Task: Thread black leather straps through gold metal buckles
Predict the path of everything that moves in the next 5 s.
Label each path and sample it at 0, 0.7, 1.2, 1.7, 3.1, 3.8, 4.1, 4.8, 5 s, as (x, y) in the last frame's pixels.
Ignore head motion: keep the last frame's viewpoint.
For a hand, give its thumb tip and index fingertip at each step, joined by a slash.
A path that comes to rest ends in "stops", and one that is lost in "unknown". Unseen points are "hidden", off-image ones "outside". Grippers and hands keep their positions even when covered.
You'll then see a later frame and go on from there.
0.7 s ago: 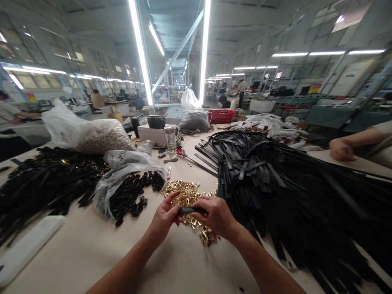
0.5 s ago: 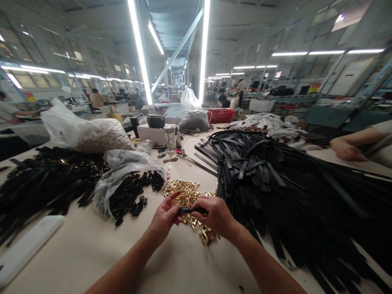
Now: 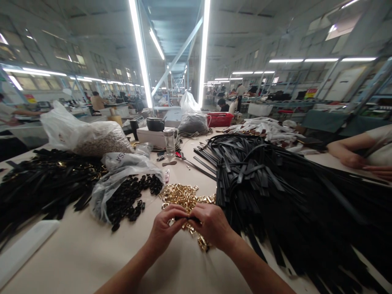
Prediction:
black leather strap: (192, 217) (191, 211) (187, 215) (194, 208) (197, 205) (196, 207) (198, 205) (192, 209) (193, 210)
small black keeper loop: hidden hidden hidden hidden hidden hidden (149, 176) (163, 190) (168, 194)
left hand: (186, 219)/(188, 218) (180, 208)/(181, 219) (180, 211)/(181, 220) (153, 182)/(156, 181) unknown
right hand: (190, 218)/(192, 219) (193, 214)/(195, 217) (186, 216)/(185, 216) (194, 208)/(194, 211) (196, 205)/(194, 207) (194, 208)/(193, 209) (195, 206)/(194, 208) (191, 210)/(191, 213) (190, 211)/(189, 213)

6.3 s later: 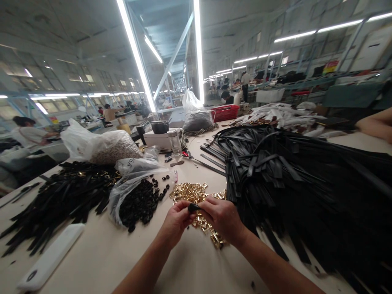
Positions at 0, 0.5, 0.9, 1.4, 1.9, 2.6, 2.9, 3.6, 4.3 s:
black leather strap: (198, 209) (196, 209) (203, 213) (201, 212) (211, 192) (210, 198) (209, 196) (205, 201) (197, 210)
left hand: (193, 208)/(190, 205) (191, 206)/(189, 206) (197, 212)/(194, 212) (196, 209)/(194, 214) (174, 194)/(173, 197) (195, 208)/(197, 211) (193, 205)/(192, 200) (189, 200)/(186, 200) (192, 204)/(190, 203)
right hand: (200, 208)/(201, 211) (201, 210)/(205, 216) (200, 216)/(194, 197) (203, 213)/(203, 215) (212, 195)/(213, 198) (210, 198)/(212, 202) (209, 199)/(210, 202) (205, 203)/(202, 204) (198, 212)/(195, 215)

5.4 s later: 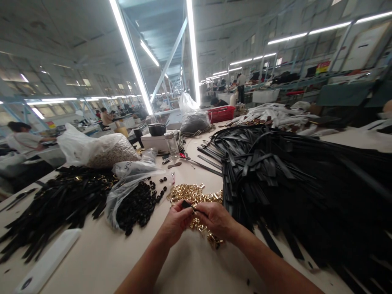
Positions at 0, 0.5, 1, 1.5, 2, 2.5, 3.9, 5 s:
black leather strap: (189, 207) (194, 209) (194, 206) (193, 207) (195, 205) (194, 206) (193, 211) (196, 220)
right hand: (194, 214)/(198, 220) (196, 213)/(201, 222) (203, 209)/(201, 213) (197, 212)/(196, 216) (199, 207)/(202, 213) (199, 207)/(201, 213) (198, 212)/(200, 215) (200, 207)/(206, 212)

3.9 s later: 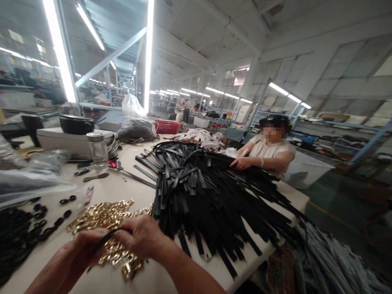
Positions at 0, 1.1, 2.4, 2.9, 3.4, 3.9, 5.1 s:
black leather strap: (109, 236) (111, 247) (132, 201) (121, 201) (129, 192) (125, 194) (106, 207)
small black keeper loop: hidden hidden (121, 218) (119, 211) (130, 200) (126, 201) (111, 215)
small black keeper loop: hidden hidden hidden hidden (67, 210) (73, 197) (101, 224)
right hand: (116, 235)/(118, 238) (121, 228)/(128, 232) (107, 232)/(104, 226) (114, 224)/(110, 232) (130, 212)/(128, 223) (125, 217)/(125, 227) (114, 225)/(115, 237)

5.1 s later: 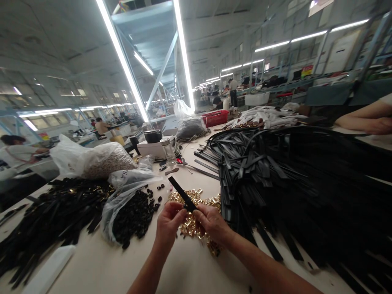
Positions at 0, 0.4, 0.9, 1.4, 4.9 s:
black leather strap: (183, 195) (184, 198) (188, 205) (186, 208) (174, 204)
small black keeper loop: (183, 207) (189, 209) (190, 213) (188, 219) hidden
left hand: (186, 211)/(183, 208) (188, 212)/(187, 205) (188, 214)/(188, 208) (187, 215)/(189, 214) unknown
right hand: (193, 210)/(195, 220) (193, 213)/(196, 223) (193, 219)/(197, 227) (194, 222)/(198, 231) (188, 218)/(191, 220)

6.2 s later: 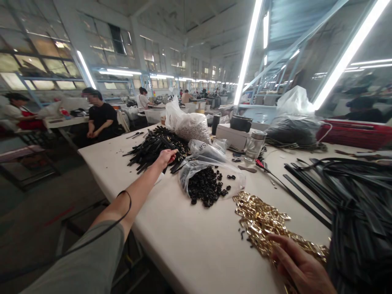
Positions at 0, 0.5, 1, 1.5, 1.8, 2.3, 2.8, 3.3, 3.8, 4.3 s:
black leather strap: hidden hidden hidden hidden hidden (336, 228) (319, 224) (299, 213) (252, 211) (269, 230)
left hand: (179, 149)/(175, 152) (206, 165)/(202, 159) (251, 225)/(255, 213) (249, 217)/(251, 210) (251, 216)/(251, 211) (249, 214)/(252, 215) (250, 214)/(253, 215) (248, 204)/(251, 208) (236, 189)/(236, 192) (259, 214)/(254, 219)
right hand: (274, 248)/(269, 238) (280, 248)/(274, 242) (280, 252)/(272, 248) (296, 245)/(288, 241) (290, 234)/(284, 233) (329, 237)/(343, 239) (338, 244)/(339, 244) (306, 218)/(300, 231) (273, 231)/(273, 247) (265, 233)/(266, 227)

